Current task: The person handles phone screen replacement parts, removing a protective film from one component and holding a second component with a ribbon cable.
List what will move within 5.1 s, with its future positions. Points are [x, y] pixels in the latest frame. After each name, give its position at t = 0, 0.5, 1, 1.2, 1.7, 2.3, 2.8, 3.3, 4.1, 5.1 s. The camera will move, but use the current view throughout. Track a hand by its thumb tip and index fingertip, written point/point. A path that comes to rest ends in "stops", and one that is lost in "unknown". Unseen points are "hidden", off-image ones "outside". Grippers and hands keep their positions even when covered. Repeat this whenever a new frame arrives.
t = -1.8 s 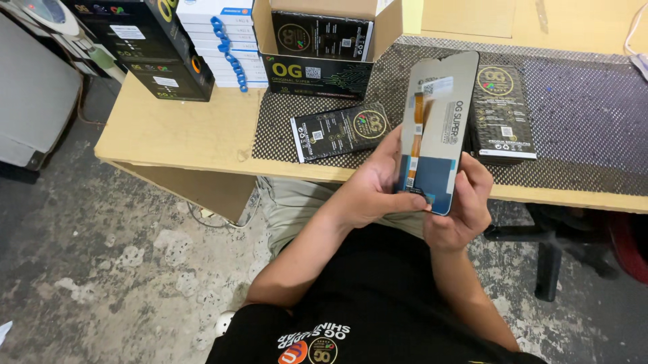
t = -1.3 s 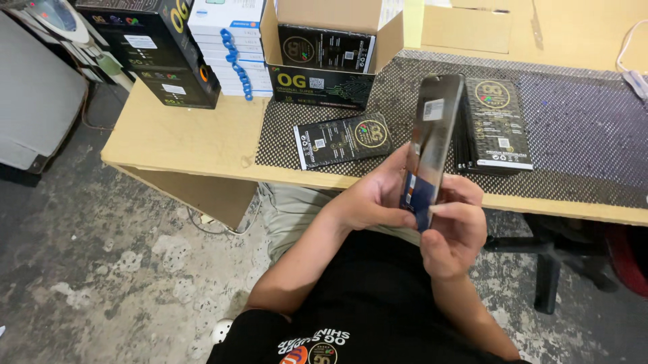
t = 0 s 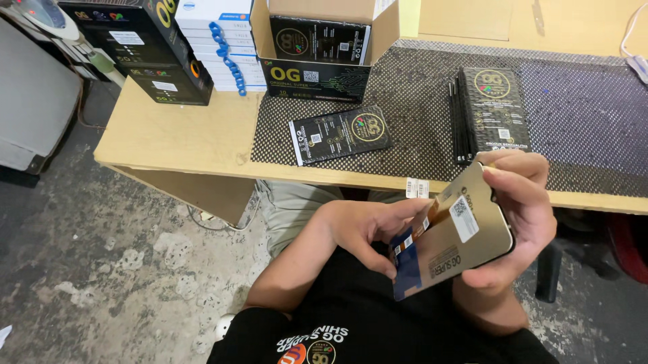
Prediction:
phone screen with orange ribbon cable: [449, 233] [452, 238] [453, 241] [454, 240] [451, 234] [448, 235] [443, 235] [446, 237] [456, 216] [467, 134]
left hand: [389, 275]/[439, 206] [389, 277]/[445, 216] [391, 279]/[447, 220] [390, 278]/[445, 218] [389, 275]/[444, 214] [390, 274]/[443, 211] [390, 273]/[437, 208] [391, 276]/[444, 213] [398, 267]/[445, 196] [442, 226]/[426, 130]
right hand: [471, 273]/[491, 174] [473, 283]/[509, 234] [469, 287]/[530, 235] [469, 288]/[520, 247] [468, 275]/[503, 209] [465, 279]/[502, 213] [449, 281]/[513, 207] [457, 284]/[493, 189] [492, 241]/[511, 242] [452, 151]/[466, 132]

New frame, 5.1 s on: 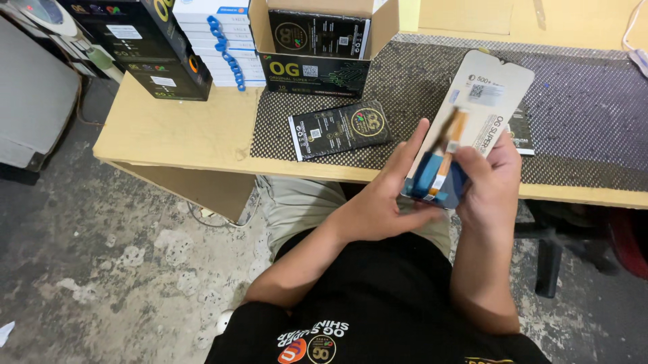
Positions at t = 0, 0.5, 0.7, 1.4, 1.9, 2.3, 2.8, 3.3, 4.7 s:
phone screen with orange ribbon cable: [467, 129] [462, 128] [463, 128] [454, 139] [456, 153] [451, 172] [416, 231] [401, 246] [435, 154]
left hand: [442, 222]/[426, 126] [439, 211]/[423, 116] [440, 213]/[424, 116] [429, 223]/[427, 142] [442, 252]/[435, 141] [441, 248]/[433, 140] [396, 236]/[383, 147] [370, 254]/[369, 229] [423, 230]/[417, 151]
right hand: [451, 146]/[466, 127] [428, 154]/[459, 123] [432, 151]/[461, 123] [444, 165]/[454, 137] [461, 182]/[455, 166] [450, 206]/[446, 181] [404, 276]/[409, 262] [389, 286]/[393, 277] [428, 159]/[436, 146]

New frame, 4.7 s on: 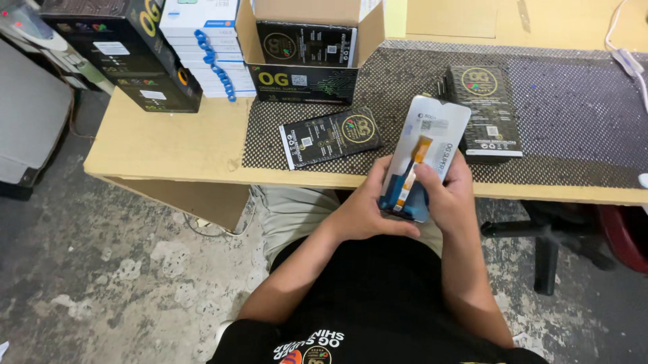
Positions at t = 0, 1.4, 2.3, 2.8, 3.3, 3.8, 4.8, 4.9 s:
phone screen with orange ribbon cable: [423, 159] [373, 131] [374, 133] [375, 134] [375, 134] [376, 134] [378, 140] [378, 139]
small white barcode sticker: [412, 188] [412, 188] [489, 173] [402, 148] [375, 136] stops
left hand: [414, 234]/[405, 156] [389, 203]/[355, 136] [384, 203]/[352, 137] [388, 201]/[355, 138] [387, 202]/[354, 139] [388, 202]/[357, 140] stops
right hand: [416, 163]/[424, 150] [421, 209]/[413, 194] [498, 197]/[485, 194] [397, 149]/[407, 125] [371, 129]/[375, 113] [370, 128]/[376, 113] [365, 130]/[441, 70] [360, 140]/[432, 76]

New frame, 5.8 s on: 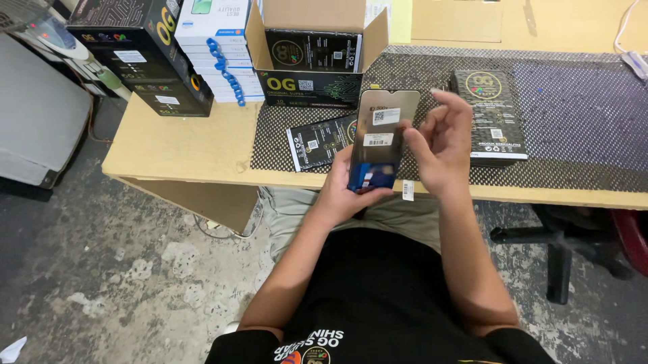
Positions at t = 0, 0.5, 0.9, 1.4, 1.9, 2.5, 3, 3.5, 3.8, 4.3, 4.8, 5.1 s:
phone screen with orange ribbon cable: [382, 141] [402, 134] [446, 131] [483, 137] [484, 145] [449, 147] [420, 166] hidden hidden hidden hidden hidden
black OG packaging sleeve: [326, 143] [326, 143] [326, 143] [331, 150] [359, 187] [392, 186] [399, 182] [419, 171] [470, 130] [506, 92] [495, 102] [490, 104]
left hand: [393, 193]/[363, 147] [391, 172]/[387, 145] [414, 185]/[418, 153] [368, 171]/[349, 125] [393, 212]/[383, 152] [407, 215]/[391, 141] [407, 214]/[392, 143] [427, 215]/[395, 129] [470, 153]/[439, 75] [478, 115]/[466, 57] [476, 114]/[467, 83] [477, 126]/[469, 95]
right hand: [407, 127]/[439, 90] [383, 179]/[409, 131] [434, 164]/[442, 148] [472, 164]/[485, 144] [474, 175]/[487, 153] [441, 176]/[436, 160] [440, 178]/[429, 154] [420, 222]/[419, 178] [445, 189]/[462, 172] [536, 108]/[538, 93] [510, 123]/[524, 99] [518, 124]/[523, 110]

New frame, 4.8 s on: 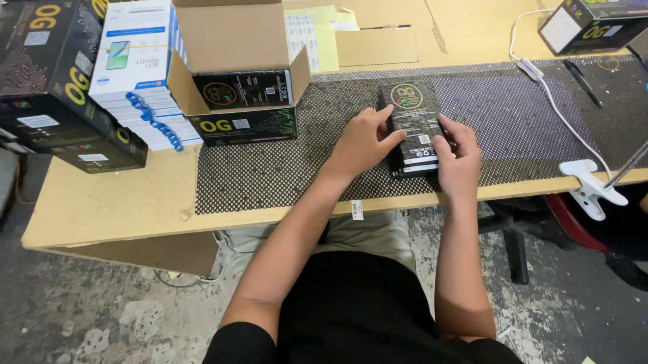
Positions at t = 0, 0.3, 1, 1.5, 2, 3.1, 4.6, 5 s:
black OG packaging sleeve: [243, 89] [243, 89] [243, 89] [236, 90] [240, 87] [237, 81] [339, 166] [329, 166]
left hand: [405, 134]/[393, 107] [407, 146]/[396, 117] [321, 162]/[321, 152] [301, 173]/[300, 161] [301, 173]/[295, 150] [294, 166]/[251, 118] [319, 201]/[287, 141] [309, 194]/[277, 148]
right hand: [436, 138]/[443, 116] [443, 138]/[444, 125] [335, 145]/[330, 128] [236, 92]/[231, 75] [243, 99]/[242, 73] [239, 74]/[237, 73] [389, 158]/[400, 163] [383, 161]/[380, 156]

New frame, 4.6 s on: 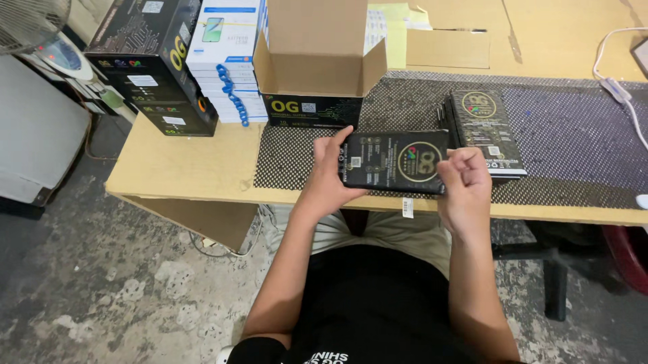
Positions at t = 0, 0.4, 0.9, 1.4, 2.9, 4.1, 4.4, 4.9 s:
black OG packaging sleeve: [395, 161] [385, 159] [396, 174] [383, 154] [370, 155] stops
black phone screen: hidden hidden hidden [474, 166] [422, 166] [416, 164] [414, 162] [411, 161]
printed clear protective film: hidden hidden hidden [474, 166] [422, 166] [416, 164] [414, 162] [412, 157]
left hand: [372, 191]/[351, 128] [363, 184]/[341, 134] [377, 205]/[354, 139] [365, 179]/[340, 127] [395, 220]/[400, 214] [395, 221]/[395, 204] stops
right hand: [449, 160]/[461, 166] [443, 162]/[441, 156] [425, 182]/[421, 179] [502, 170]/[494, 173] [471, 121]/[463, 115] [460, 110]/[460, 106] [453, 106]/[457, 109] [430, 140]/[428, 142]

